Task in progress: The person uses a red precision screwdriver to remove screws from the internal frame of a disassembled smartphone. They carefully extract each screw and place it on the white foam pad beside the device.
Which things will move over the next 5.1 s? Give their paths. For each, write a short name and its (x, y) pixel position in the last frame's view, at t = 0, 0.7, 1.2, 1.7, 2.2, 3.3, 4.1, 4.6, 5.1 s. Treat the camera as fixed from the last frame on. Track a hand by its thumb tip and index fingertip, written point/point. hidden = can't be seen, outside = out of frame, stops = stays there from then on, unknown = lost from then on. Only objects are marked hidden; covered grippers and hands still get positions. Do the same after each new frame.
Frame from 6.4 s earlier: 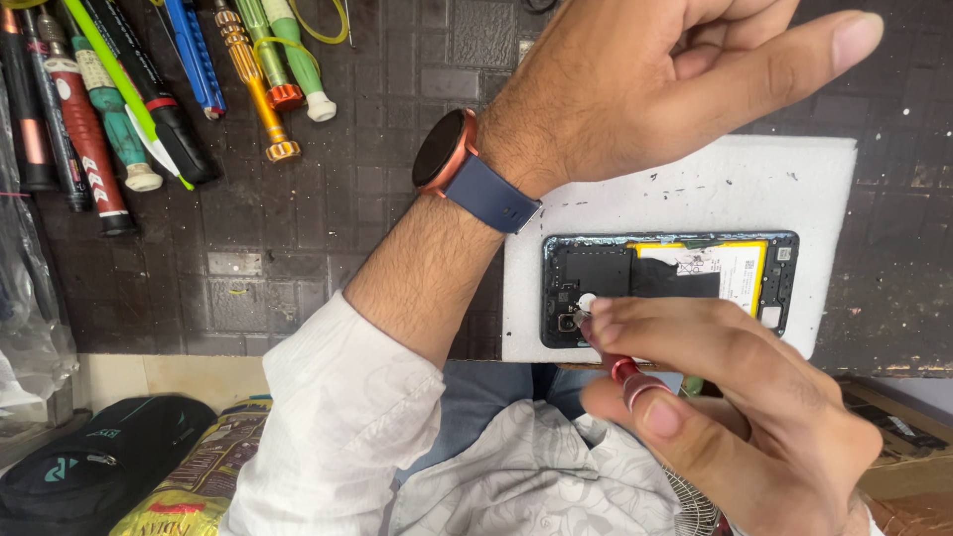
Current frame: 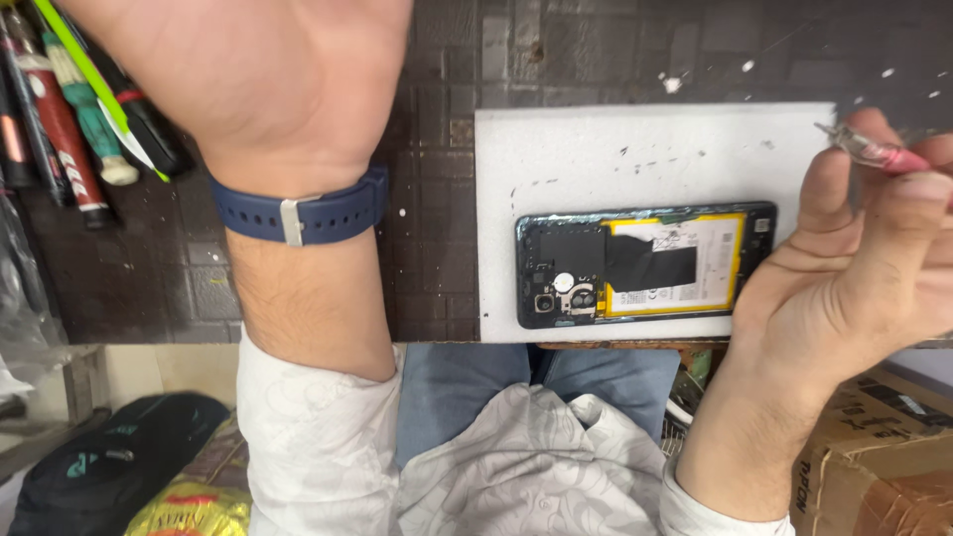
red precision screwdriver: (889, 156) outside (885, 313) (747, 383) (876, 344) (835, 334) (734, 281) (667, 257) (650, 259)
right hand: (909, 184)/(902, 168) outside (913, 320)/(942, 287) (746, 397)/(808, 321) (838, 335)/outside (773, 285)/outside (689, 276)/(877, 229) (623, 260)/(746, 199) (603, 260)/(718, 200)

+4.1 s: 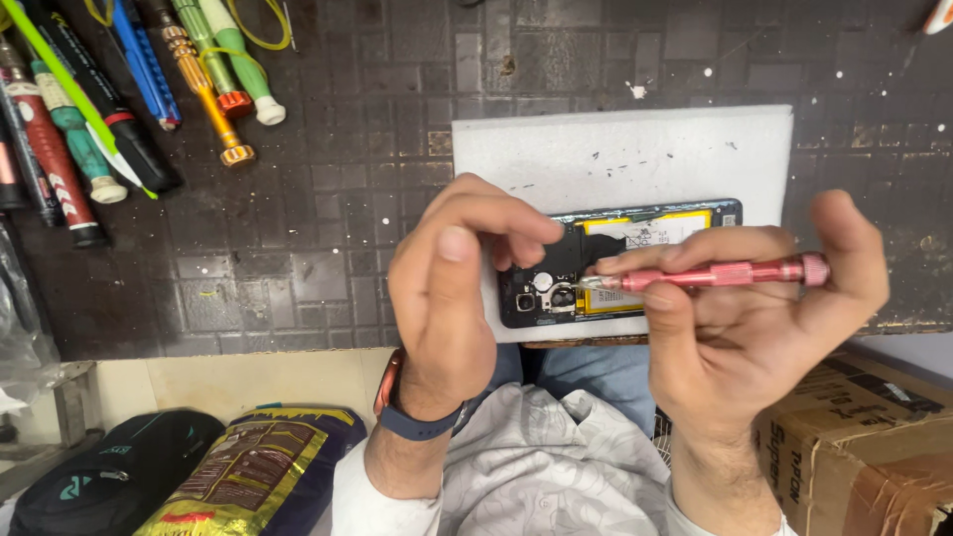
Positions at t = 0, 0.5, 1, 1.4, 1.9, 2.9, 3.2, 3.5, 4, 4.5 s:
red precision screwdriver: (707, 275) (643, 255) (625, 258) (592, 296) (512, 373) hidden hidden (535, 288) (513, 304) (524, 310)
left hand: (456, 226)/(538, 238) (417, 209)/(492, 249) (419, 210)/(494, 249) (411, 211)/(489, 253) (396, 212)/(481, 249) (381, 213)/(471, 252) (378, 210)/(458, 237) (371, 208)/(450, 240) (361, 201)/(444, 235) (359, 202)/(443, 236)
right hand: (666, 272)/(836, 221) (602, 260)/(712, 197) (582, 260)/(684, 199) (551, 295)/(619, 241) (479, 377)/(443, 351) (509, 334)/(517, 317) (518, 316)/(536, 297) (512, 314)/(524, 295) (504, 349)/(513, 316) (504, 331)/(525, 316)

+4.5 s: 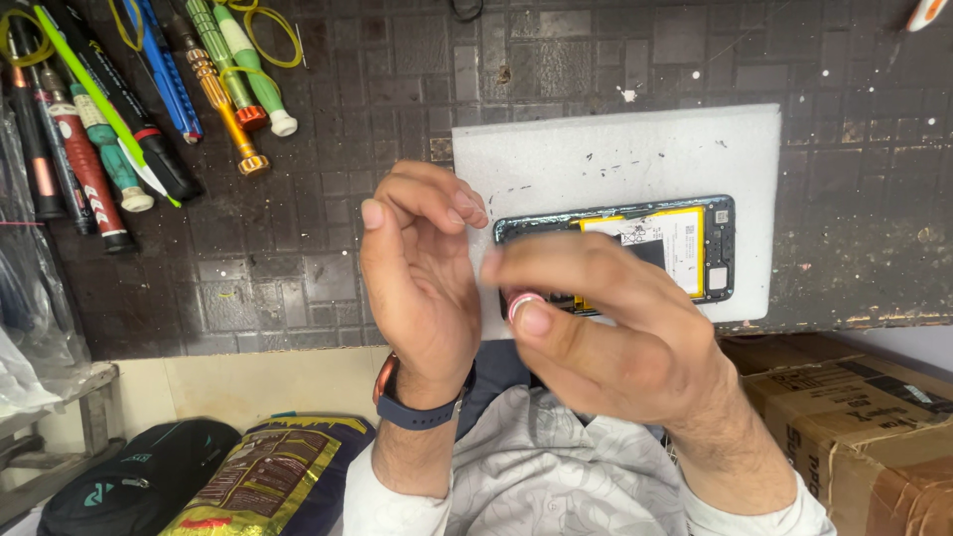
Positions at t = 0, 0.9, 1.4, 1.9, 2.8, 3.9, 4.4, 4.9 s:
red precision screwdriver: (523, 305) (516, 306) (511, 306) (503, 316) (740, 48) (638, 272) (633, 265) (630, 270)
left hand: (366, 207)/(446, 237) (354, 207)/(435, 238) (343, 208)/(427, 242) (343, 209)/(423, 241) (348, 213)/(427, 245) (364, 201)/(444, 232) stops
right hand: (505, 327)/(522, 310) (488, 343)/(514, 319) (484, 345)/(511, 327) (500, 347)/(502, 328) (726, 83)/(816, 32) (625, 273)/(696, 210) (615, 269)/(696, 201) (604, 278)/(700, 214)

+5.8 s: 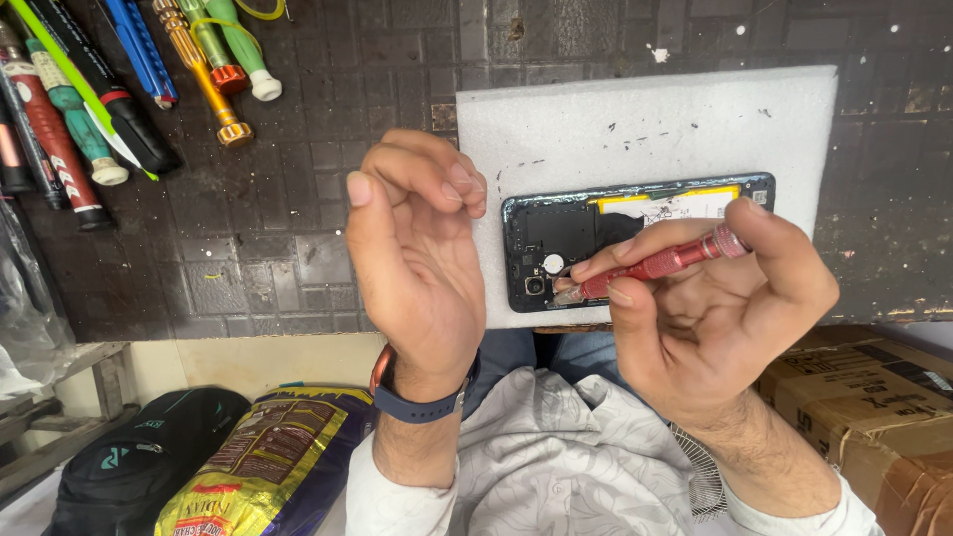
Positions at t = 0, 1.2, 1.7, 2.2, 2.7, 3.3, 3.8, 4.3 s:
red precision screwdriver: (655, 265) (598, 375) (594, 359) (582, 386) (571, 367) (555, 348) (570, 350) (565, 356)
left hand: (354, 180)/(444, 216) (374, 177)/(461, 212) (389, 180)/(464, 201) (385, 185)/(454, 204) (380, 184)/(447, 208) (379, 179)/(443, 199) (375, 181)/(442, 204) (364, 183)/(431, 206)
right hand: (614, 275)/(733, 216) (590, 353)/(594, 370) (574, 355)/(591, 367) (553, 413)/(570, 406) (567, 376)/(579, 398) (541, 369)/(540, 371) (564, 341)/(559, 351) (558, 348)/(583, 361)

